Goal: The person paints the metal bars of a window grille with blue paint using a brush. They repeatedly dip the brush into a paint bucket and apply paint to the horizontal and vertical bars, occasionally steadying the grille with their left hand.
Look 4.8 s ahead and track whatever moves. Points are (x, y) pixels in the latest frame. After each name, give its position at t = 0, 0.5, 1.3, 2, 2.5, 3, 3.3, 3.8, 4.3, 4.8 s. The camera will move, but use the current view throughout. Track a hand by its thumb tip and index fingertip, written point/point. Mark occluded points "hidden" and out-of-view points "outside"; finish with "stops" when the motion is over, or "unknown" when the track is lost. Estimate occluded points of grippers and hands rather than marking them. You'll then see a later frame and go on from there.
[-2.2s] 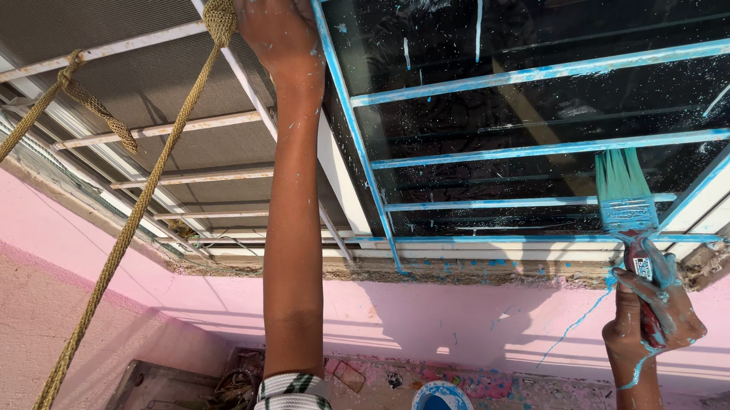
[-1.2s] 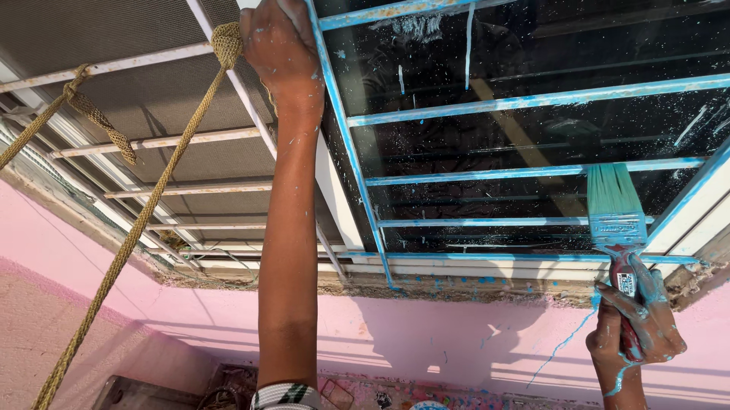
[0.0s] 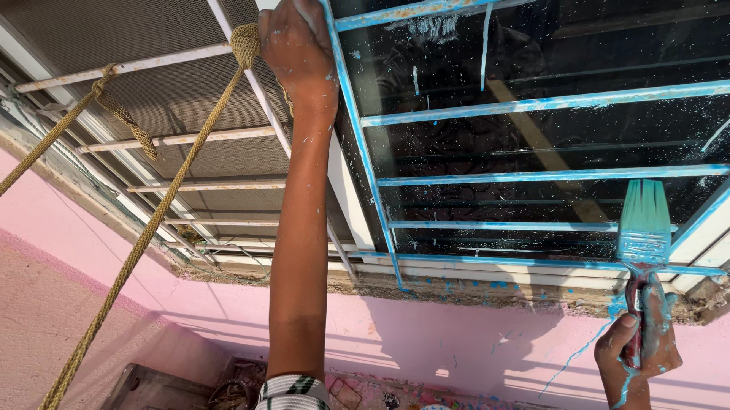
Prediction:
paintbrush with red handle and green bristles: (643, 255) (666, 243) (654, 241) (676, 250) (693, 250) (711, 251) (718, 245) outside (652, 173) (686, 187)
right hand: (631, 304)/(652, 282) (641, 308)/(669, 277) (641, 299)/(664, 275) (663, 305)/(679, 280) (683, 305)/(688, 284) (712, 303)/(708, 282) (724, 296)/(720, 278) (715, 283)/(720, 269) (648, 245)/(668, 214) (651, 244)/(673, 215)

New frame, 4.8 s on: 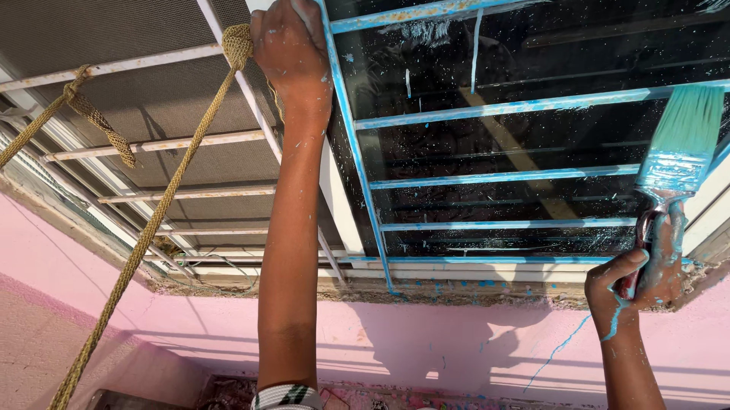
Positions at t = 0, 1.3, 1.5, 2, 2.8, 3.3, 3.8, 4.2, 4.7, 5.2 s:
paintbrush with red handle and green bristles: (668, 184) (691, 168) (717, 172) outside (729, 160) (616, 200) (637, 173) (608, 170) (675, 88) (673, 59)
right hand: (640, 238)/(657, 211) (714, 232)/(711, 202) (729, 238)/(726, 203) outside outside/(728, 207) (673, 233)/(656, 220) (678, 236)/(664, 210) (682, 221)/(662, 214) (690, 48)/(677, 62) (683, 17)/(671, 38)

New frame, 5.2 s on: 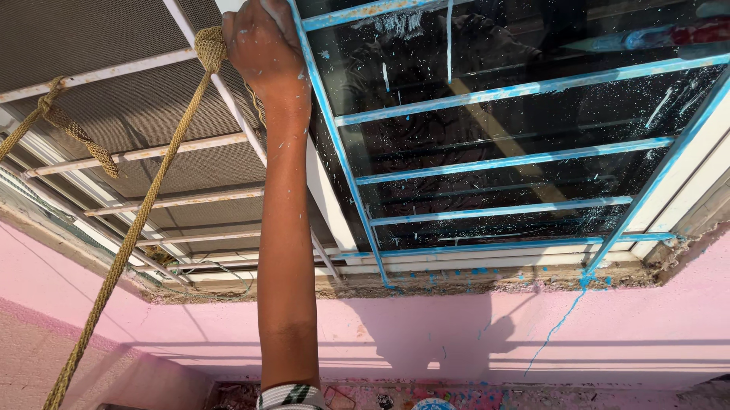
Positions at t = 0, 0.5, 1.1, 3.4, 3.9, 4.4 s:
paintbrush with red handle and green bristles: (644, 39) (597, 68) (529, 111) (372, 117) (373, 173) (389, 181)
right hand: outside/(641, 18) (628, 21)/(623, 39) (588, 87)/(601, 88) (391, 151)/(394, 135) (397, 229)/(390, 207) (411, 229)/(402, 206)

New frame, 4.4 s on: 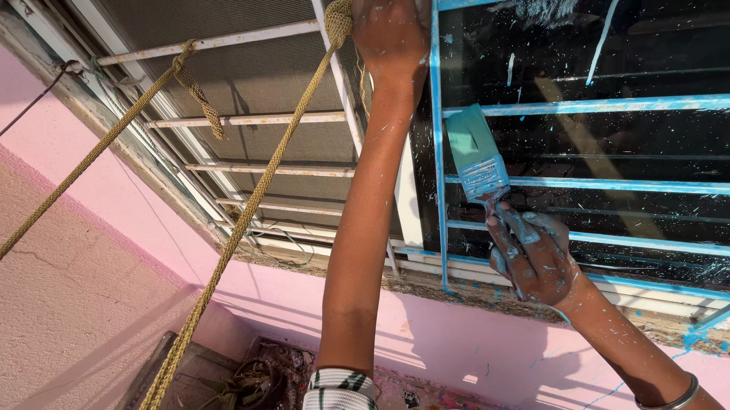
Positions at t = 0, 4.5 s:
paintbrush with red handle and green bristles: (486, 184) (682, 191)
right hand: (501, 241)/(496, 215) (697, 257)/(688, 228)

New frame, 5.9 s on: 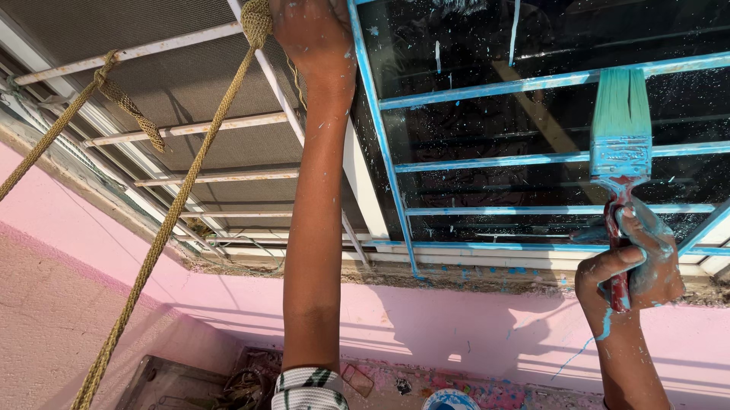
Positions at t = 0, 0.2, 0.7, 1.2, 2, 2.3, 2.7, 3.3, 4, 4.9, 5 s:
paintbrush with red handle and green bristles: (620, 167) (641, 175) (675, 162) (690, 149) outside outside outside outside outside outside outside
right hand: (626, 231)/(619, 211) (650, 240)/(644, 212) (704, 223)/(681, 208) outside/(710, 214) outside outside outside outside outside outside outside

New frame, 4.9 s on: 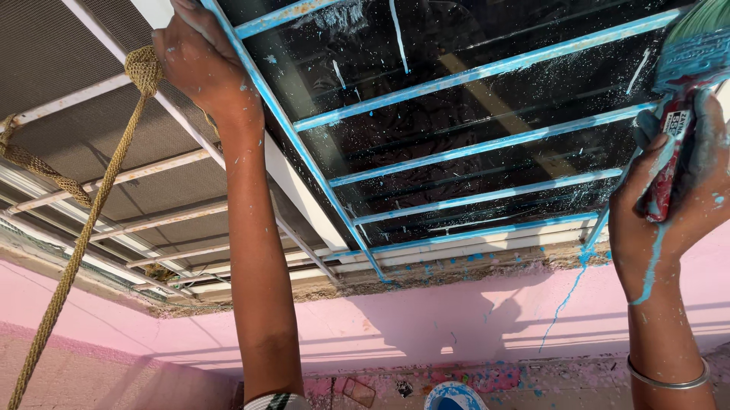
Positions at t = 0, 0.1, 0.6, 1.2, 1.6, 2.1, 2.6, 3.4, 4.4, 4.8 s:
paintbrush with red handle and green bristles: (690, 74) (688, 86) (696, 113) (705, 141) (684, 65) (693, 73) (703, 97) (672, 126) (707, 163) (720, 155)
right hand: (672, 146)/(693, 118) (662, 148)/(690, 111) (684, 150)/(694, 128) (668, 165)/(694, 142) (634, 152)/(680, 100) (638, 172)/(684, 106) (655, 162)/(697, 110) (656, 189)/(654, 161) (707, 138)/(701, 104) outside

